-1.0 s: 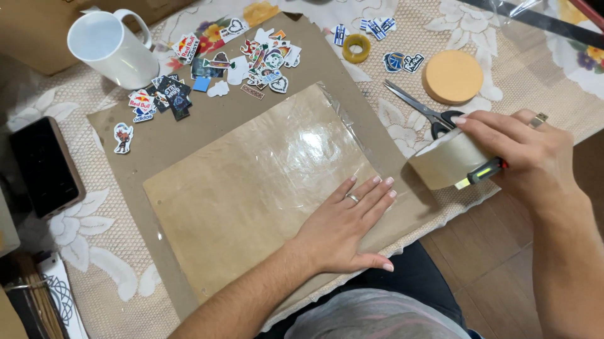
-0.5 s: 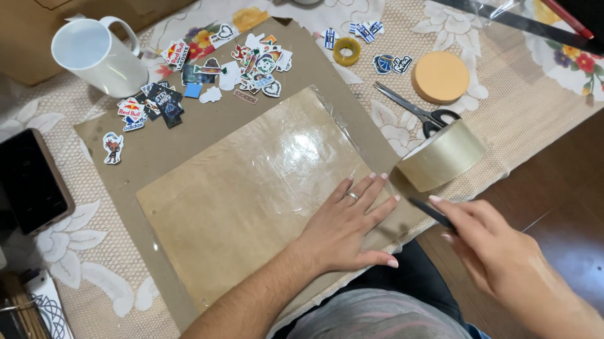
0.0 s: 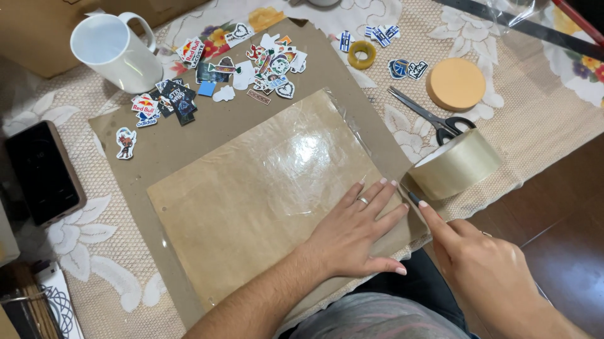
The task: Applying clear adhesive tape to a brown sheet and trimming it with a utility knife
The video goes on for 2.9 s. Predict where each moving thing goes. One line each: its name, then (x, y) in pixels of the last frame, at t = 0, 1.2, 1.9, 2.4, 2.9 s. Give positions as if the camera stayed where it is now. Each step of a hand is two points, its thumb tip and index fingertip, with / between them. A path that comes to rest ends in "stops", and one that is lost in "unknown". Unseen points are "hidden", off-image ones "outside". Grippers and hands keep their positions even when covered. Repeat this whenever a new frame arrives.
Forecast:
large roll of clear packing tape: (454, 165) (454, 165) (524, 121) (357, 63) (365, 52)
black and red utility knife: (415, 200) (458, 234) (429, 123) (404, 28) (368, 108)
left hand: (404, 274)/(405, 206) (405, 272)/(405, 207) (408, 273)/(401, 199) (275, 217)/(232, 180) (278, 231)/(230, 192)
right hand: (431, 246)/(425, 207) (484, 261)/(455, 223) (546, 140)/(544, 89) (370, 91)/(375, 77) (370, 77)/(362, 55)

